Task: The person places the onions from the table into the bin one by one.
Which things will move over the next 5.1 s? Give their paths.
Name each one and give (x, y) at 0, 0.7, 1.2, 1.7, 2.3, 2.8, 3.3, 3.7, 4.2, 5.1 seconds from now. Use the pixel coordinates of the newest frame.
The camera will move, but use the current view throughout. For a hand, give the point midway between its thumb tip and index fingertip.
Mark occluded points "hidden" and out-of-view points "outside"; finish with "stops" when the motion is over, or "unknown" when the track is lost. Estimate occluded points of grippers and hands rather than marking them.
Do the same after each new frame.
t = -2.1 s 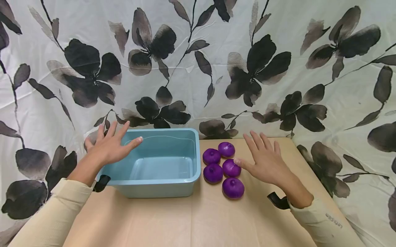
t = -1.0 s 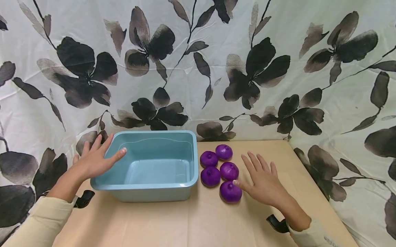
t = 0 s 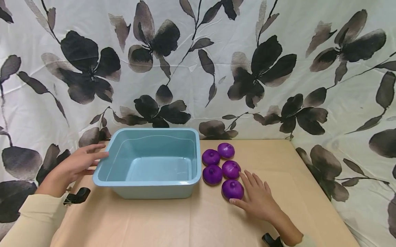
purple onion: (233, 190) (233, 190) (232, 191) (233, 191) (227, 184) (221, 179) (215, 171) (208, 164) (198, 160) (180, 153)
right hand: (240, 186) (238, 190) (236, 191) (237, 191) (231, 185) (224, 182) (217, 173) (210, 166) (201, 161) (183, 155)

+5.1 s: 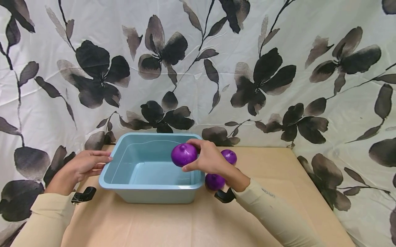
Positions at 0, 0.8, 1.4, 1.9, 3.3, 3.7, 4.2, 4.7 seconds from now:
purple onion: (184, 155) (167, 148) (154, 145) (146, 147) (140, 152) (139, 155) (138, 163) (137, 166)
right hand: (187, 157) (169, 150) (158, 147) (150, 148) (144, 153) (144, 156) (143, 162) (143, 166)

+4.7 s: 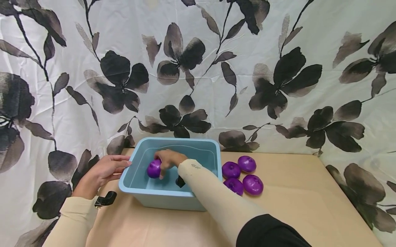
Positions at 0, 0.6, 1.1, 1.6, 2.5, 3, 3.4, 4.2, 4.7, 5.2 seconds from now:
purple onion: (155, 169) (158, 173) (161, 177) stops
purple onion: (252, 185) (252, 185) (252, 185) (252, 185) (254, 184) (255, 184) (255, 184) (254, 182) (258, 180) (252, 174)
right hand: (161, 169) (163, 170) (165, 159) (213, 160) (258, 182) (256, 184) (258, 186) (257, 184) (261, 182) (256, 176)

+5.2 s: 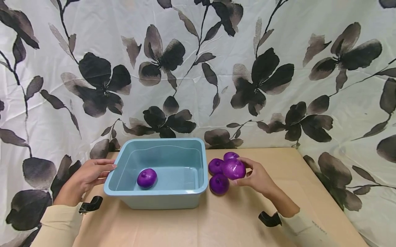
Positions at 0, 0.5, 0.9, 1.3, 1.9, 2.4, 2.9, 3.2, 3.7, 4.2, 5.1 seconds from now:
purple onion: (234, 169) (220, 166) (206, 161) (189, 159) (164, 152) (147, 156) (142, 170) (141, 177) (142, 183) (141, 186) (149, 187)
right hand: (239, 171) (224, 167) (210, 164) (194, 161) (169, 154) (152, 156) (146, 170) (146, 178) (148, 186) (147, 187) (188, 144)

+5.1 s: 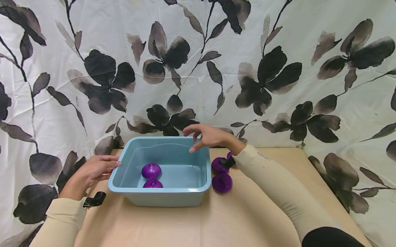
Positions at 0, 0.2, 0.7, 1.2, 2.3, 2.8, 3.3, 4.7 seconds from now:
purple onion: (233, 158) (233, 158) (233, 158) (235, 159) (237, 158) (235, 154) (230, 154) (201, 151)
right hand: (190, 143) (210, 141) (239, 153) (243, 160) (241, 158) (239, 155) (235, 155) (205, 153)

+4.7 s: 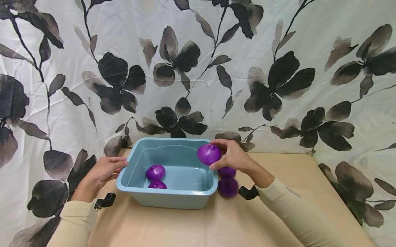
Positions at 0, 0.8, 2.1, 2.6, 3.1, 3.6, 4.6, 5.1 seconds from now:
purple onion: (209, 155) (190, 152) (174, 153) (171, 157) (170, 160) (172, 165) (177, 178) (177, 174)
right hand: (213, 156) (193, 155) (177, 154) (175, 158) (176, 161) (178, 166) (180, 169) (186, 160)

